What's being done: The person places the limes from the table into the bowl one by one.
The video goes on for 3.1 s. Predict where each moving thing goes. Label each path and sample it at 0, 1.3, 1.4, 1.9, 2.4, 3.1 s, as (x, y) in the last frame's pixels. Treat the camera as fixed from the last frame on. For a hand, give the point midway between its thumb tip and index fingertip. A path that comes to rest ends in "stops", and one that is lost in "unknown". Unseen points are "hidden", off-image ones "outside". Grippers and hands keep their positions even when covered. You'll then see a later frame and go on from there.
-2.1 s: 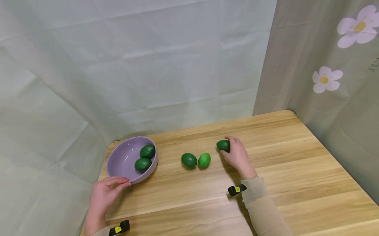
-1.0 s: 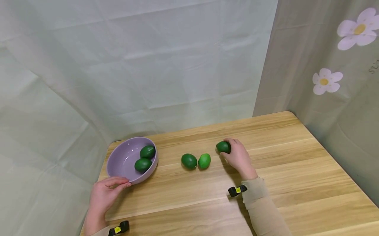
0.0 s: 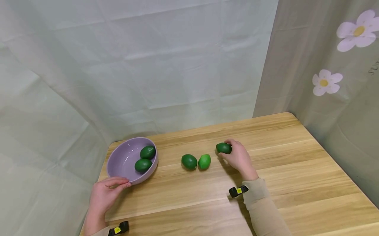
dark green lime: (224, 148) (224, 144) (224, 144) (224, 144) (223, 143) (197, 143)
right hand: (216, 148) (216, 144) (217, 144) (217, 144) (215, 142) (189, 143)

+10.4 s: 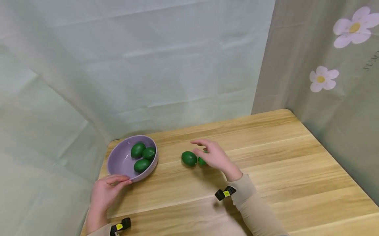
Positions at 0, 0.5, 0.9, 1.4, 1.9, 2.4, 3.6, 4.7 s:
bright green lime: (203, 161) (203, 161) (203, 161) (203, 161) (204, 159) (204, 159) (205, 159) (208, 155)
right hand: (185, 146) (198, 144) (200, 145) (198, 152) (196, 158) (194, 158) (195, 158) (198, 154)

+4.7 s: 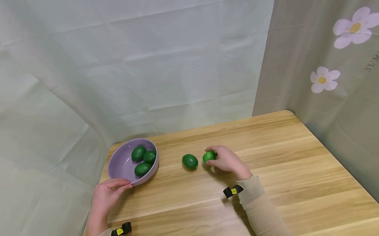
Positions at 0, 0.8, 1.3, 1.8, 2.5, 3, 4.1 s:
bright green lime: (209, 157) (210, 155) (210, 155) (209, 155) (210, 154) (209, 153) (194, 152)
right hand: (199, 157) (200, 155) (200, 155) (199, 155) (200, 154) (200, 152) (185, 153)

